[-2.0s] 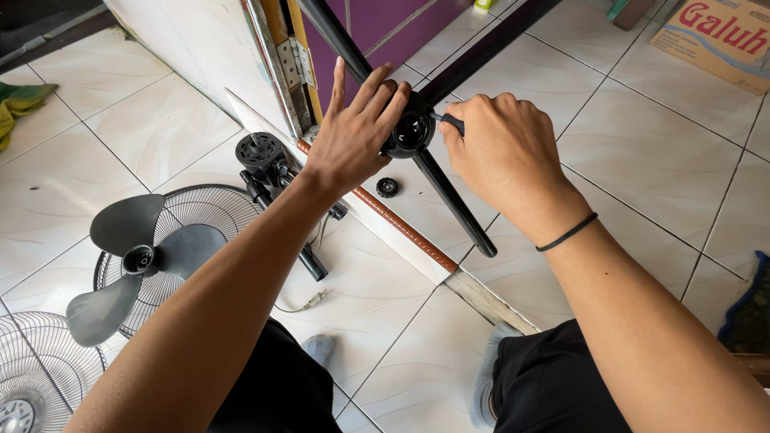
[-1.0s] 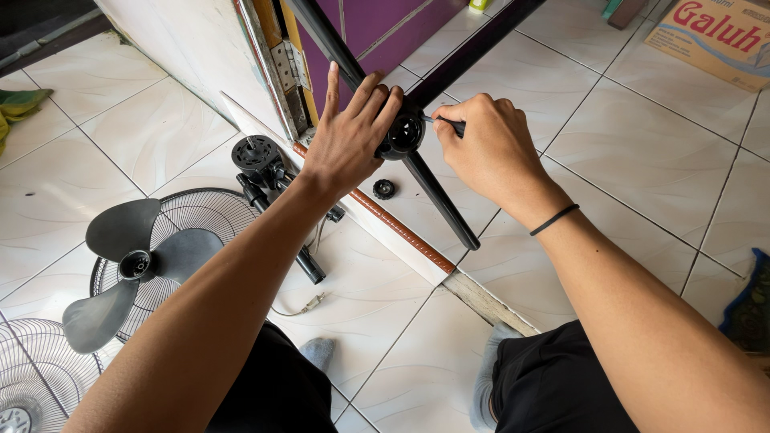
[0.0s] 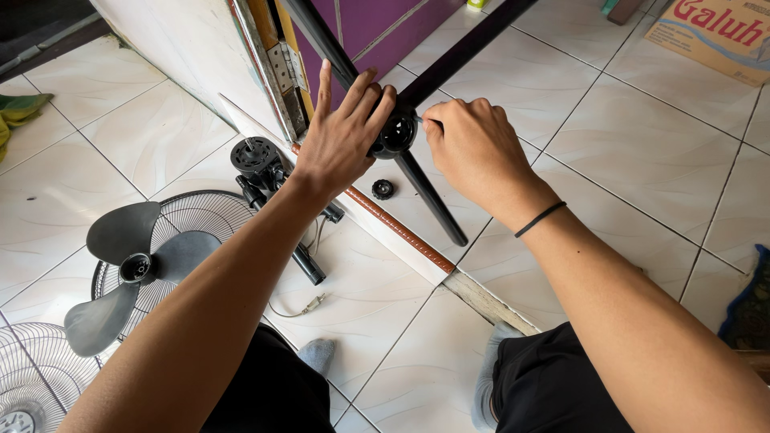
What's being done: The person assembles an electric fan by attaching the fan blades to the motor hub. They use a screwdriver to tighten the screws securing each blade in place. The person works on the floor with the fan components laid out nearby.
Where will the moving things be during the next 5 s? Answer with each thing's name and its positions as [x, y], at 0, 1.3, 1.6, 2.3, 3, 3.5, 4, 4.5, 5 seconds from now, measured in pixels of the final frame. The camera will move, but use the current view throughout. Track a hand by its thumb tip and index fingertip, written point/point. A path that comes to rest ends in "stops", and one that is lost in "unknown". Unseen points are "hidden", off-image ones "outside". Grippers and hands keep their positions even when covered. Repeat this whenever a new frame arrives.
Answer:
black cross-shaped fan base: [390, 123] [385, 120] [394, 117] [418, 136] [406, 178] [403, 181] [389, 136] [399, 122] [388, 132]
black-handled screwdriver: [431, 123] [465, 108] [451, 131] [474, 145] [462, 169] [452, 155] [461, 82] [454, 107] [448, 127]
left hand: [361, 150]/[390, 87] [383, 164]/[373, 80] [401, 158]/[378, 76] [394, 195]/[409, 96] [376, 182]/[402, 144] [375, 203]/[398, 142] [374, 179]/[368, 96] [385, 162]/[373, 83] [376, 174]/[368, 96]
right hand: [429, 123]/[429, 129] [426, 141]/[463, 114] [419, 177]/[437, 135] [458, 155]/[466, 142] [459, 179]/[447, 155] [454, 172]/[446, 146] [474, 106]/[457, 85] [442, 117]/[438, 93] [451, 148]/[438, 123]

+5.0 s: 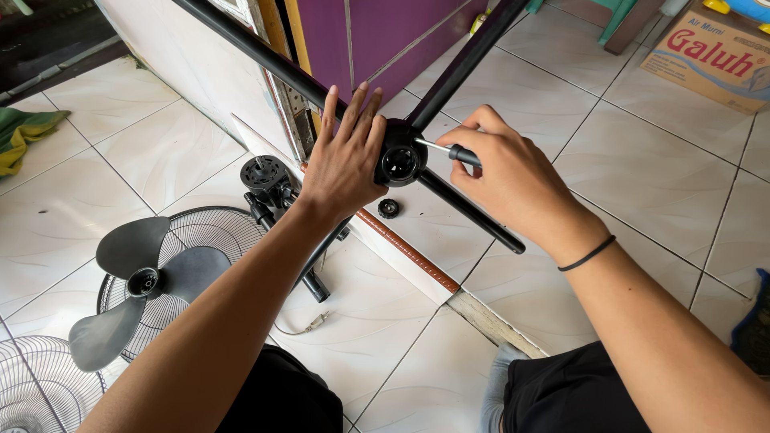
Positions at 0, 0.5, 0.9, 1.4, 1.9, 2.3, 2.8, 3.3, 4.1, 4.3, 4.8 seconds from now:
black-handled screwdriver: [454, 152] [443, 149] [440, 151] [441, 154] [439, 155] [438, 148] [435, 153] [432, 147] [437, 146] stops
left hand: [381, 193]/[376, 118] [383, 196]/[370, 119] [379, 198]/[371, 118] [375, 194]/[371, 117] [376, 192]/[373, 115] [371, 187]/[368, 112] stops
right hand: [456, 172]/[444, 147] [441, 163]/[444, 141] [437, 161]/[450, 146] [438, 156]/[448, 155] [434, 164]/[440, 145] [432, 150]/[452, 146] [432, 158]/[442, 146] [430, 154]/[442, 142] [435, 146]/[450, 150] [436, 150]/[453, 158] [432, 154]/[449, 155]

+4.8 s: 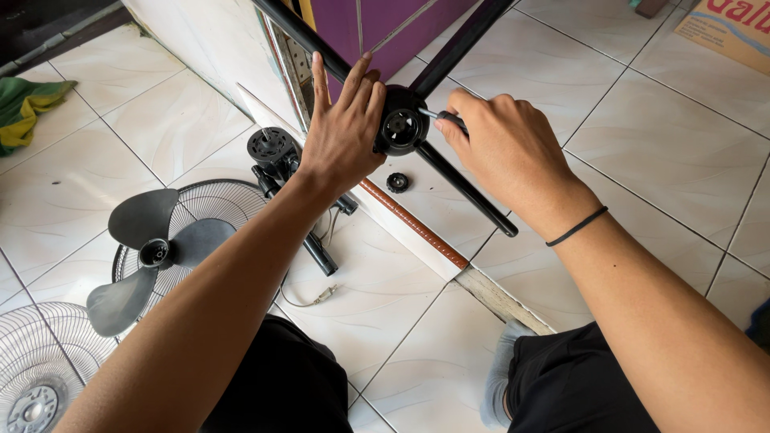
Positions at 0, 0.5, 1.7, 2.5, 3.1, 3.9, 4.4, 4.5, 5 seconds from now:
black-handled screwdriver: [448, 118] [446, 115] [428, 120] [440, 129] [434, 132] [435, 129] [429, 128] [428, 128] [441, 126]
right hand: [441, 123]/[458, 124] [444, 118]/[460, 125] [436, 129]/[447, 130] [435, 135]/[431, 121] [432, 137]/[435, 147] [438, 132]/[429, 123] [456, 130]/[428, 114] [455, 132]/[427, 121] [451, 137]/[444, 119]

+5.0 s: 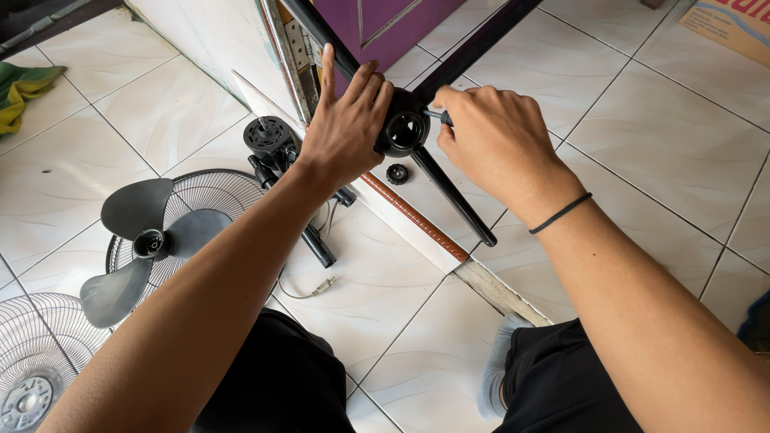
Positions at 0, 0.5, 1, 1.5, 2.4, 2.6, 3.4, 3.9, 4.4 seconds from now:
black-handled screwdriver: [444, 117] [430, 118] [436, 121] [430, 119] [436, 123] [434, 123] [429, 122] [437, 125] [449, 124]
right hand: [453, 128]/[447, 110] [439, 125]/[440, 123] [435, 124]/[427, 113] [443, 125]/[439, 121] [437, 129]/[440, 136] [437, 129]/[439, 126] [436, 129]/[436, 120] [432, 127]/[435, 125] [447, 135]/[442, 117]

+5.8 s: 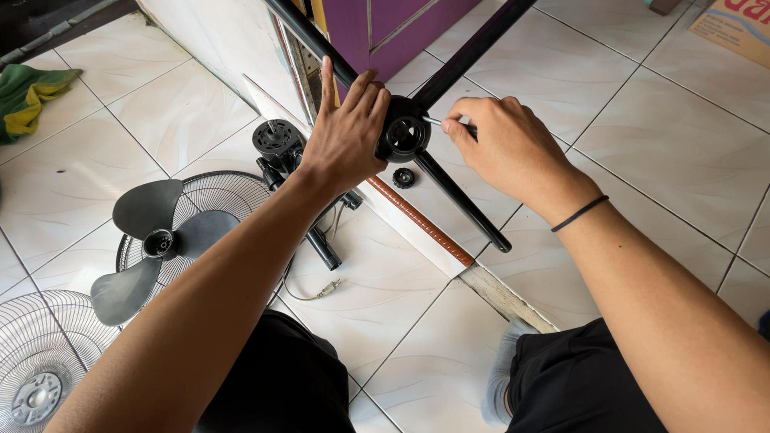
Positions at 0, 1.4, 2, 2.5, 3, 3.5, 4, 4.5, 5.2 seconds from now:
black cross-shaped fan base: [401, 129] [400, 129] [425, 140] [422, 141] [420, 141] [422, 143] [419, 144] [416, 142] [414, 135]
black-handled screwdriver: [457, 127] [443, 129] [455, 132] [424, 130] [427, 132] [432, 136] [424, 131] [435, 129] [460, 126]
left hand: [380, 165]/[380, 91] [380, 167]/[382, 91] [406, 176]/[416, 103] [400, 175]/[420, 104] [401, 178]/[413, 104] [403, 179]/[419, 107] [400, 177]/[415, 105] [398, 178]/[409, 107] [398, 177]/[403, 97]
right hand: [446, 126]/[454, 133] [435, 135]/[442, 124] [453, 144]/[454, 132] [435, 140]/[459, 155] [427, 143]/[434, 130] [425, 146]/[438, 123] [431, 133]/[446, 146] [434, 136]/[443, 133] [462, 134]/[463, 129]

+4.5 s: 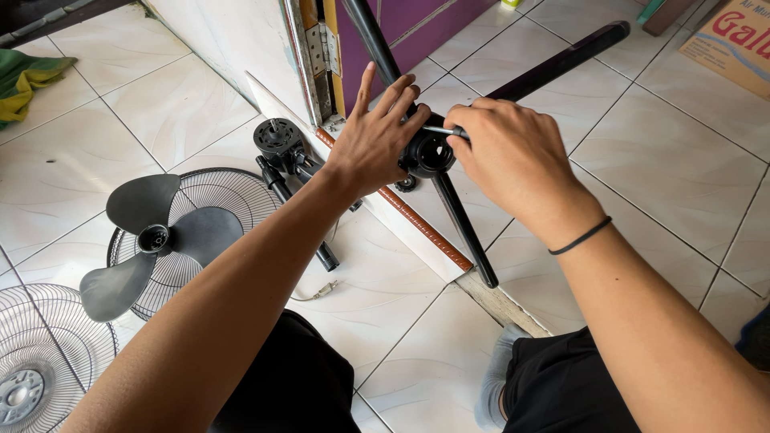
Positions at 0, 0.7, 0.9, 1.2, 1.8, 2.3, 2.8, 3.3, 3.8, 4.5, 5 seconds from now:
black cross-shaped fan base: [427, 144] [426, 137] [425, 139] [427, 139] [426, 143] [426, 139] [427, 145] [432, 149] [433, 150] [439, 145] [450, 149]
black-handled screwdriver: [452, 132] [476, 131] [470, 132] [457, 131] [459, 142] [479, 129] [455, 140] [444, 138] [438, 137] [462, 131] [511, 121]
left hand: [407, 180]/[422, 109] [407, 178]/[417, 99] [408, 177]/[416, 104] [406, 176]/[418, 102] [399, 174]/[419, 106] [408, 176]/[416, 96] [405, 175]/[422, 102] [413, 179]/[428, 110] [417, 180]/[430, 110] [414, 178]/[429, 104] [417, 183]/[440, 109]
right hand: [451, 139]/[460, 136] [478, 139]/[479, 133] [476, 144]/[476, 132] [485, 143]/[474, 135] [462, 144]/[481, 161] [480, 135]/[480, 129] [455, 150]/[459, 140] [460, 147]/[467, 154] [451, 141]/[464, 155] [476, 136]/[488, 142] [512, 157]/[510, 114]

